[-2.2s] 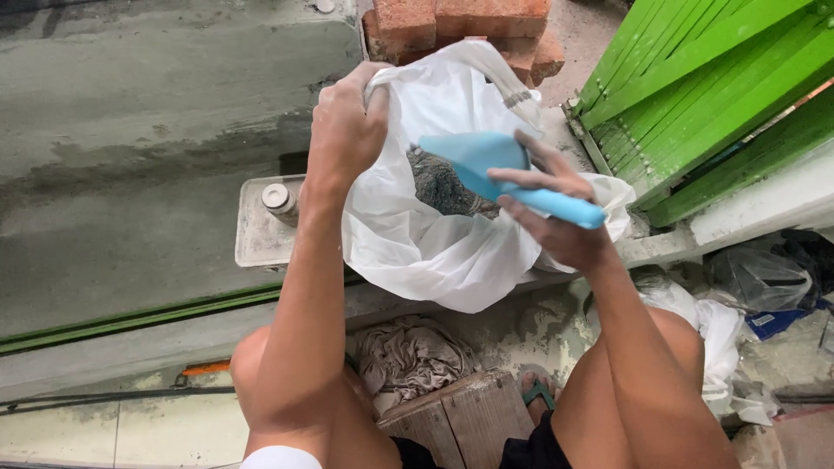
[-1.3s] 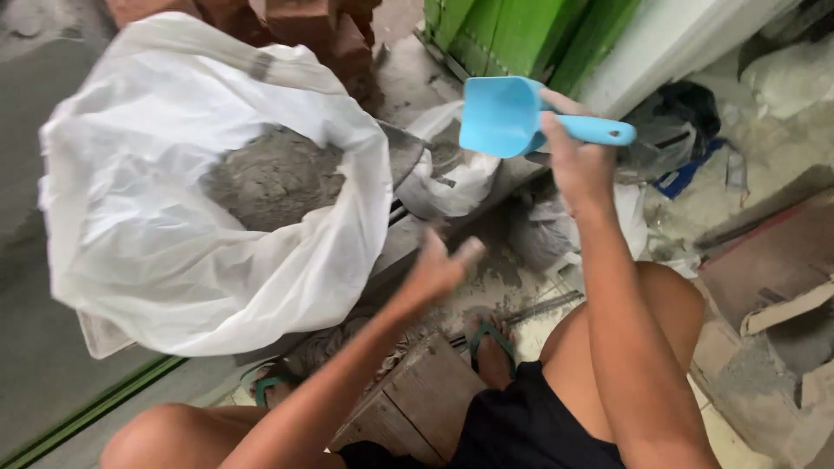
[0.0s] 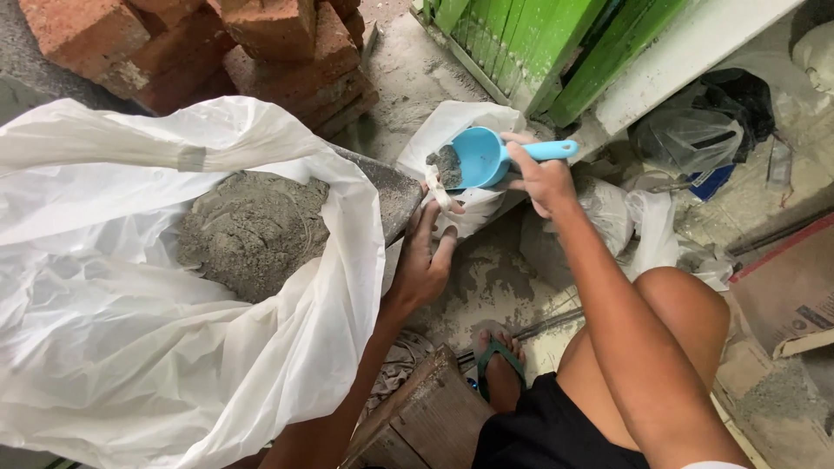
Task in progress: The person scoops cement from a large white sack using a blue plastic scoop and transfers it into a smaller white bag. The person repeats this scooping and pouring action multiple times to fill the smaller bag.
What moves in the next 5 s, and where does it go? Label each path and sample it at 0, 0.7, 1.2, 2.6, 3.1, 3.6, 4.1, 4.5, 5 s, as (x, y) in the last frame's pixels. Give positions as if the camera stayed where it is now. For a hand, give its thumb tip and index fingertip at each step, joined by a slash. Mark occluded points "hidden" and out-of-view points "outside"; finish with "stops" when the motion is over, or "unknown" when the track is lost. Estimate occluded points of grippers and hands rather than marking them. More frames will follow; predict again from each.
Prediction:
blue plastic scoop: (490, 156) (537, 157) (575, 138) (276, 212) (228, 284) (219, 308) (239, 287) (220, 299) (219, 305)
large white plastic bag of cement: (195, 274) (195, 274) (195, 274) (195, 274) (195, 274) (195, 274) (216, 294) (206, 290) (214, 280)
small white plastic bag of cement: (456, 176) (465, 199) (361, 308) stops
left hand: (453, 228)/(460, 210) (445, 213)/(440, 191) (469, 263)/(432, 224) outside/(345, 408) outside/(262, 462) (45, 270)/(7, 222) (58, 276)/(75, 282) outside/(30, 299) outside
right hand: (504, 144)/(506, 137) (575, 146)/(562, 137) (642, 140)/(616, 126) (317, 213)/(313, 174) (275, 317)/(229, 294) (244, 334)/(196, 282) (284, 318)/(235, 317) (274, 332)/(222, 323) (266, 332)/(225, 338)

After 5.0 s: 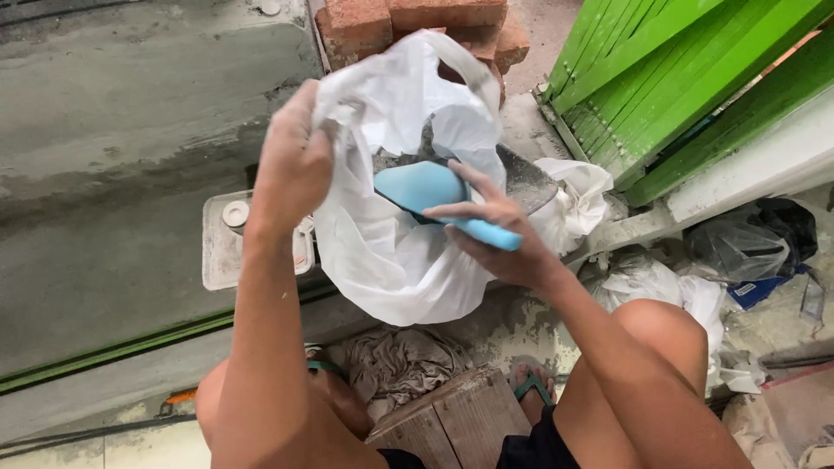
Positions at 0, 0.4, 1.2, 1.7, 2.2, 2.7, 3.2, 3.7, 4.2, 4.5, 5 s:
blue plastic scoop: (434, 195) (507, 155) (653, 187) (589, 193) (583, 186) (570, 201) (592, 206) (638, 205) (673, 155) (609, 128) (505, 154)
large white plastic bag of cement: (407, 193) (391, 182) (367, 172) (367, 172) (367, 172) (367, 172) (367, 172) (367, 172) (367, 172) (386, 169) (391, 175)
small white plastic bag of cement: (573, 202) (573, 202) (573, 202) (596, 176) (598, 166) (591, 172) (571, 191) (543, 222) stops
left hand: (331, 118)/(357, 109) (309, 90)/(287, 67) (570, 255)/(541, 215) (567, 227)/(560, 206) (565, 238)/(556, 229) (568, 240)/(564, 224) (563, 240)/(553, 223) (572, 250)/(549, 214) (582, 364)/(600, 284) (447, 308)/(468, 243) (447, 258)/(440, 232)
right hand: (449, 230)/(431, 218) (552, 163)/(544, 132) (682, 200)/(684, 181) (602, 197)/(601, 176) (576, 199)/(571, 182) (585, 198)/(581, 190) (627, 209)/(613, 204) (692, 216)/(668, 209) (766, 169)/(719, 164) (719, 123)/(659, 129) (554, 152)/(542, 133)

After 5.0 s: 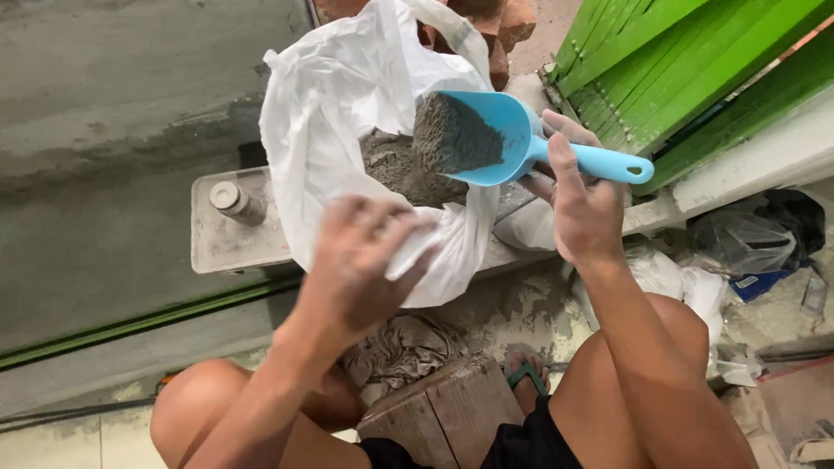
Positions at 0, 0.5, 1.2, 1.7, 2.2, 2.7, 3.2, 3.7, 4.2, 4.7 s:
blue plastic scoop: (506, 141) (499, 130) (474, 139) (490, 152) (684, 126) (594, 188) (568, 188) (587, 192) (584, 197) (605, 196)
large white plastic bag of cement: (378, 163) (378, 163) (385, 180) (378, 174) stops
small white plastic bag of cement: (529, 221) (529, 221) (529, 221) (529, 221) (529, 221) (559, 193) (568, 179) (573, 180) (558, 186) (556, 190)
left hand: (441, 250)/(434, 223) (347, 265)/(334, 238) (346, 254)/(384, 241) (372, 344)/(371, 263) (502, 318)/(489, 292) (564, 219)/(540, 202) (566, 247)/(561, 225) (561, 263)/(561, 234) (550, 257)/(551, 228) (558, 237)/(544, 209)
right hand: (558, 139)/(546, 118) (550, 127)/(538, 117) (511, 159)/(508, 127) (512, 199)/(513, 160) (790, 176)/(754, 143) (601, 193)/(615, 168) (559, 193)/(570, 175) (578, 200)/(573, 185) (585, 185)/(584, 189) (639, 199)/(627, 192)

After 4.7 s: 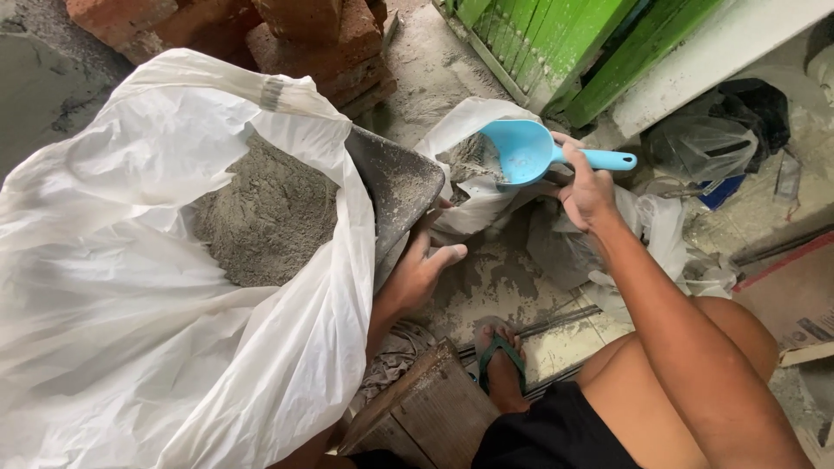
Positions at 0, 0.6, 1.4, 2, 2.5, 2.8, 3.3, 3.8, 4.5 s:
blue plastic scoop: (532, 152) (579, 131) (494, 131) (305, 233) (218, 266) (243, 241) (263, 284) (281, 271) (253, 308)
large white plastic bag of cement: (189, 267) (189, 267) (189, 267) (153, 329) (67, 391) (141, 314) (167, 322) (200, 300) (205, 294)
small white plastic bag of cement: (469, 167) (479, 190) (467, 220) stops
left hand: (468, 246)/(451, 207) (482, 252)/(446, 202) outside/(387, 332) (296, 430)/(387, 373) (258, 465)/(355, 377) (229, 416)/(262, 388) outside outside (9, 238)/(53, 210)
right hand: (569, 149)/(556, 140) (644, 127)/(621, 115) (626, 119)/(555, 91) (325, 234)/(318, 179) (278, 303)/(237, 271) (294, 270)/(266, 222) (304, 303)/(267, 275) (304, 302)/(270, 256) (300, 337)/(239, 323)

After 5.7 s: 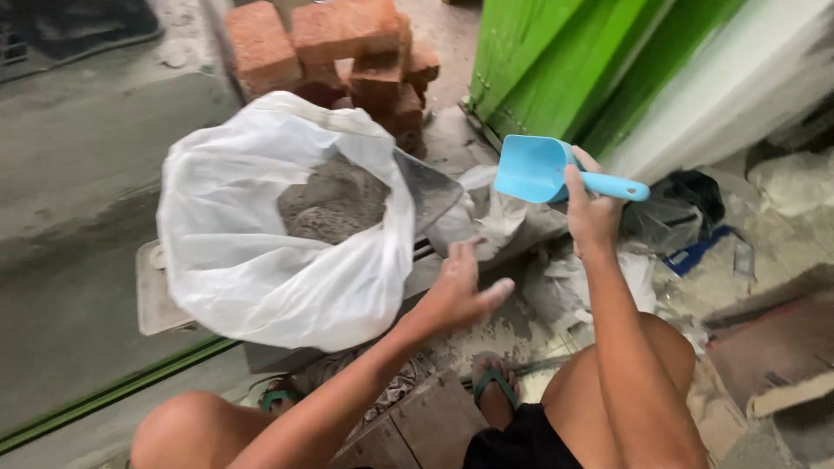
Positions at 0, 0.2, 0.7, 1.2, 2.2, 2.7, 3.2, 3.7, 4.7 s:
blue plastic scoop: (547, 173) (544, 185) (510, 188) (499, 196) (508, 201) (544, 205) (586, 181) (524, 118) (398, 165)
large white plastic bag of cement: (289, 221) (289, 221) (289, 221) (289, 221) (289, 221) (289, 221) (289, 221) (289, 221) (260, 232)
left hand: (513, 290)/(488, 240) (497, 224)/(470, 223) (461, 201)/(468, 222) (493, 211)/(485, 190) (496, 196)/(485, 184) (492, 207)/(475, 183) (541, 287)/(539, 230) (302, 144)/(281, 82) (209, 246)/(145, 200)
right hand: (573, 168)/(581, 149) (560, 178)/(565, 163) (506, 201)/(501, 183) (496, 188)/(501, 180) (522, 191)/(526, 213) (574, 188)/(575, 205) (629, 172)/(617, 188) (585, 110)/(560, 125) (437, 145)/(435, 137)

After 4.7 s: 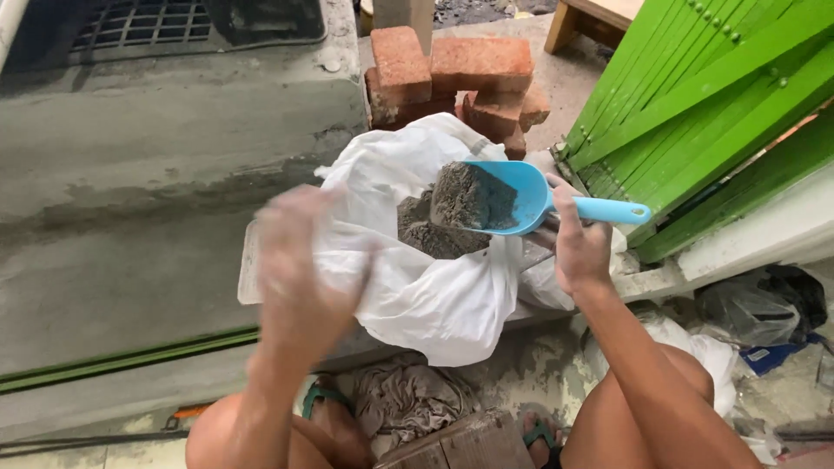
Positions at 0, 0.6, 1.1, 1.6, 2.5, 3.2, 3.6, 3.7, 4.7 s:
blue plastic scoop: (515, 199) (516, 203) (510, 201) (502, 199) (510, 196) (512, 203) (516, 205) (514, 206) (515, 224)
large white plastic bag of cement: (417, 237) (409, 233) (418, 232) (429, 227) (442, 225) (432, 241) (444, 222) (445, 221) (436, 223)
left hand: (373, 241)/(339, 189) (471, 327)/(454, 301) (501, 283)/(495, 283) (519, 282)/(520, 281) (391, 225)/(362, 204) (459, 152)/(449, 138) (489, 58)/(477, 66) (498, 44)/(488, 46) (339, 188)/(344, 188)
right hand: (565, 189)/(557, 181) (552, 195)/(550, 183) (542, 192)/(540, 179) (523, 197)/(522, 177) (532, 196)/(536, 171) (543, 203)/(541, 182) (547, 200)/(545, 184) (545, 200)/(543, 186) (525, 241)/(532, 198)

